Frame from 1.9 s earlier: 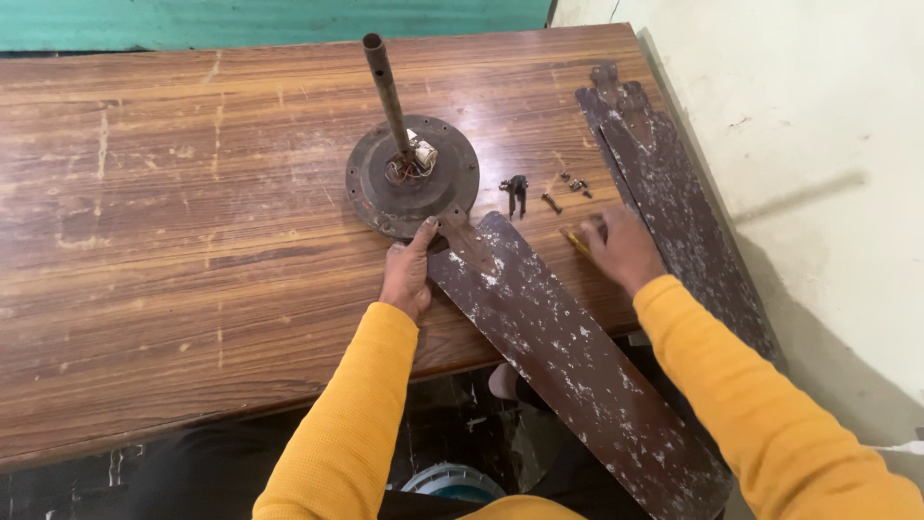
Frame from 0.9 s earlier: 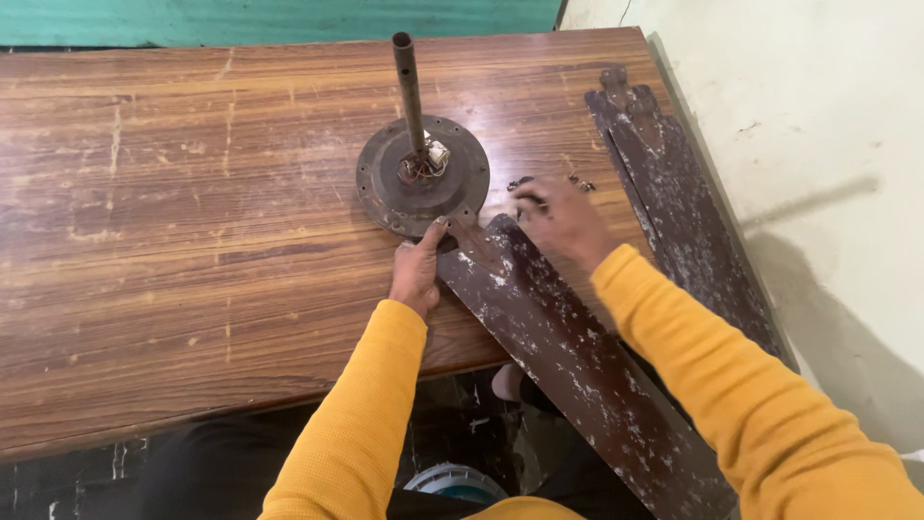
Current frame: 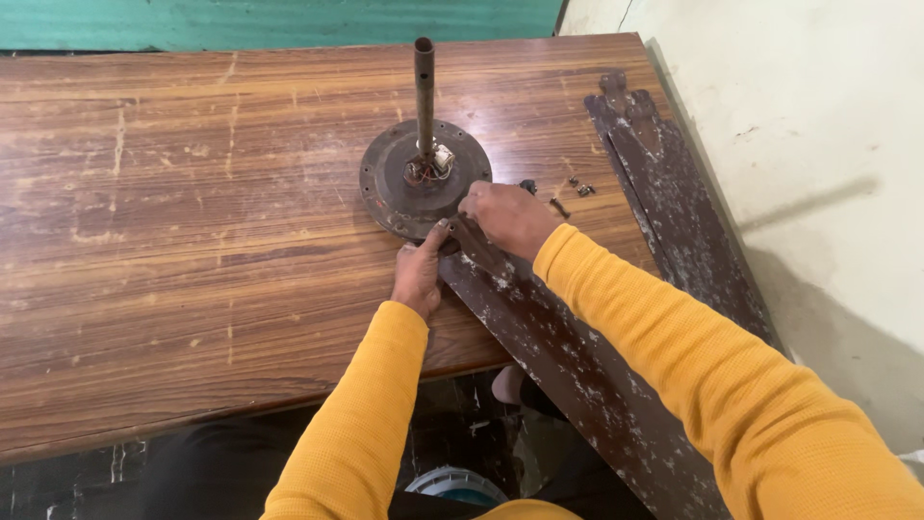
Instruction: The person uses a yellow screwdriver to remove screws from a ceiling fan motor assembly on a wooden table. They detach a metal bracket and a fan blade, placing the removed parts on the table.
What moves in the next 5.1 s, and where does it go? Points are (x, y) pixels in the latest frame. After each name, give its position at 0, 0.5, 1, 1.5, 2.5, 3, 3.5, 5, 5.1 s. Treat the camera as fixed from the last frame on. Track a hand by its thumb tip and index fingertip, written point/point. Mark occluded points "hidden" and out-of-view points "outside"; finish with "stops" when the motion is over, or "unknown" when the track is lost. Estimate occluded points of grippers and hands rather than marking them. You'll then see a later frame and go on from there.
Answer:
small metal screw: (588, 189) (588, 189) (588, 189) (588, 189) (588, 189) (593, 186) (591, 179) (441, 218) (442, 218)
right hand: (478, 213)/(471, 214) (463, 215)/(475, 206) (480, 209)/(500, 183) (496, 354)/(517, 256) (500, 316)/(530, 247) (589, 188)/(591, 177) (573, 172)/(574, 178) (452, 226)/(448, 214) (451, 227)/(448, 215)

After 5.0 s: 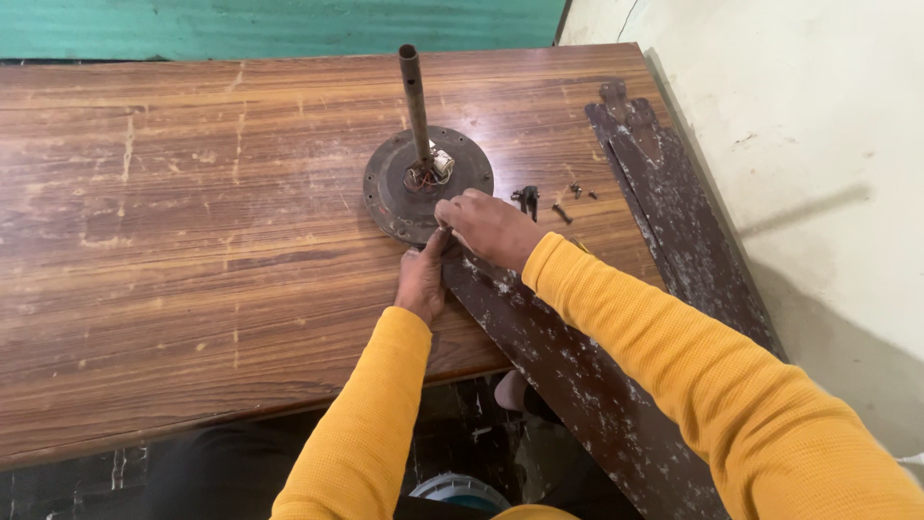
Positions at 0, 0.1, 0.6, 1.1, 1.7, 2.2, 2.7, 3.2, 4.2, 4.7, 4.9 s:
yellow screwdriver: (598, 262) (598, 262) (598, 262) (598, 262) (598, 262) (598, 262) (595, 230) (489, 209) (469, 209) stops
right hand: (454, 231)/(450, 220) (453, 233)/(450, 221) (447, 235)/(457, 223) (446, 243)/(462, 225) (457, 238)/(458, 224) (538, 194)/(550, 198) (583, 237)/(595, 236) (494, 213)/(490, 201) (474, 202)/(478, 196) (468, 197)/(477, 190) (477, 201)/(483, 183)

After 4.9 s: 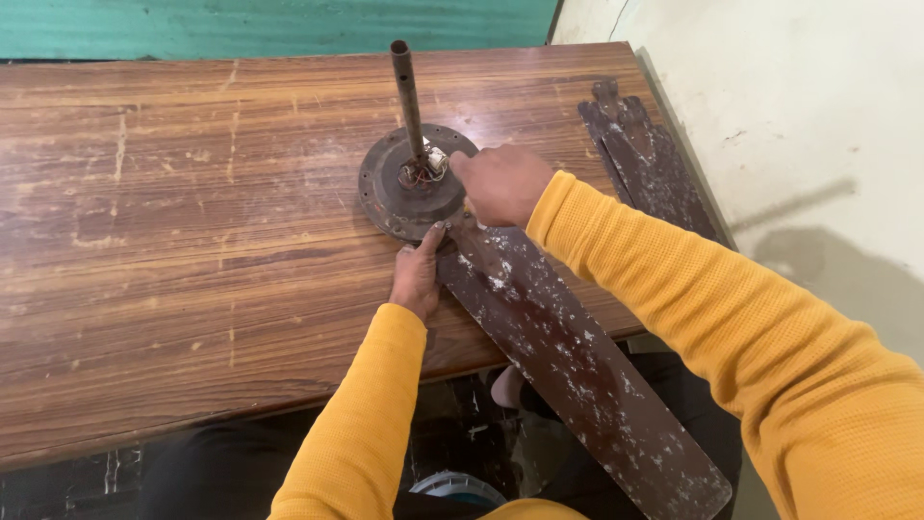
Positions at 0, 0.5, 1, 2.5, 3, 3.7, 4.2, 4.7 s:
right hand: (474, 197)/(479, 179) (476, 196)/(481, 183) (467, 202)/(482, 191) (467, 204)/(495, 198) (473, 202)/(488, 194) (464, 200)/(495, 204) (471, 203)/(493, 195) (479, 200)/(493, 194)

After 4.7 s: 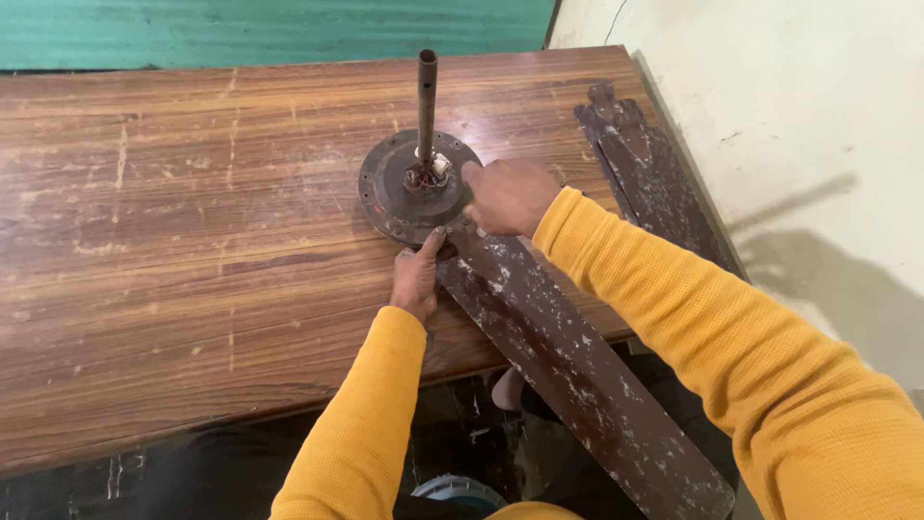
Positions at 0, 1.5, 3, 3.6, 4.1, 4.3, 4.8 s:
right hand: (476, 202)/(490, 197) (475, 213)/(484, 197) (465, 213)/(451, 205) (443, 213)/(469, 199) (451, 212)/(470, 200) (451, 211)/(462, 187) (441, 215)/(473, 207)

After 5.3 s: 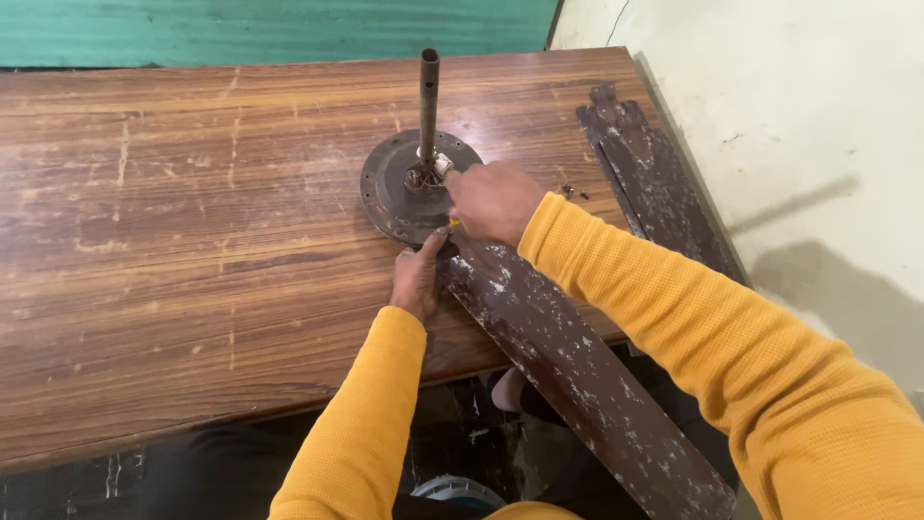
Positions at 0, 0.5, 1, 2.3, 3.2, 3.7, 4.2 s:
yellow screwdriver: (453, 222) (453, 223) (453, 225) hidden (453, 225) (458, 216) (476, 209)
right hand: (447, 216)/(472, 203) (450, 220)/(468, 197) (443, 216)/(474, 207) (450, 226)/(470, 206) (457, 225)/(464, 213) (460, 208)/(476, 212) (483, 209)/(478, 200)

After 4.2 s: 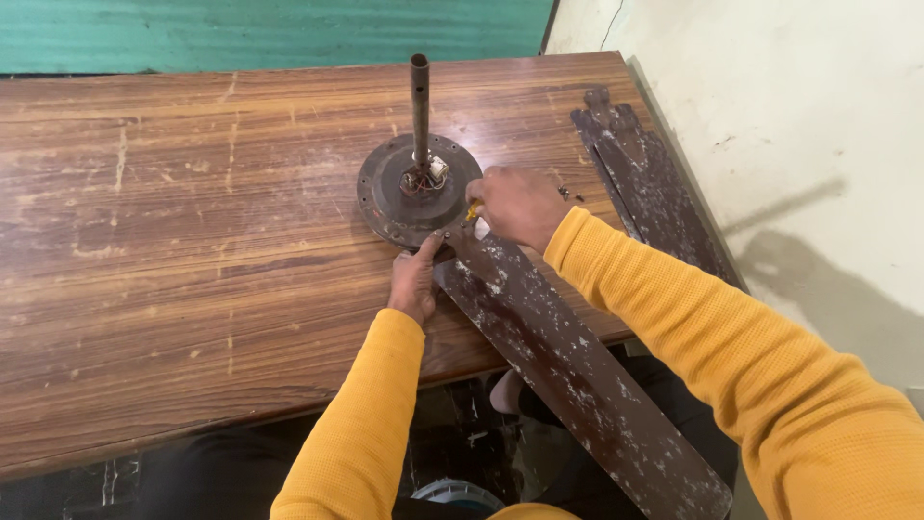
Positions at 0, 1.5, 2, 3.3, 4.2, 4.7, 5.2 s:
yellow screwdriver: (474, 211) (549, 262) (550, 288) (634, 151) (571, 114) (537, 192) (487, 260)
brown paint-flecked fan blade: (577, 374) (572, 386) (564, 385) (661, 176) (609, 109) (559, 108) (569, 103)
left hand: (438, 232)/(439, 236) (435, 233)/(435, 235) (429, 234)/(436, 236) (405, 109)/(392, 112) (405, 125)/(390, 129) (440, 122)/(424, 118) (441, 124)/(428, 117)
right hand: (480, 211)/(475, 202) (514, 342)/(546, 267) (514, 381)/(546, 290) (595, 208)/(618, 162) (570, 176)/(566, 135) (528, 229)/(530, 203) (512, 271)/(500, 244)

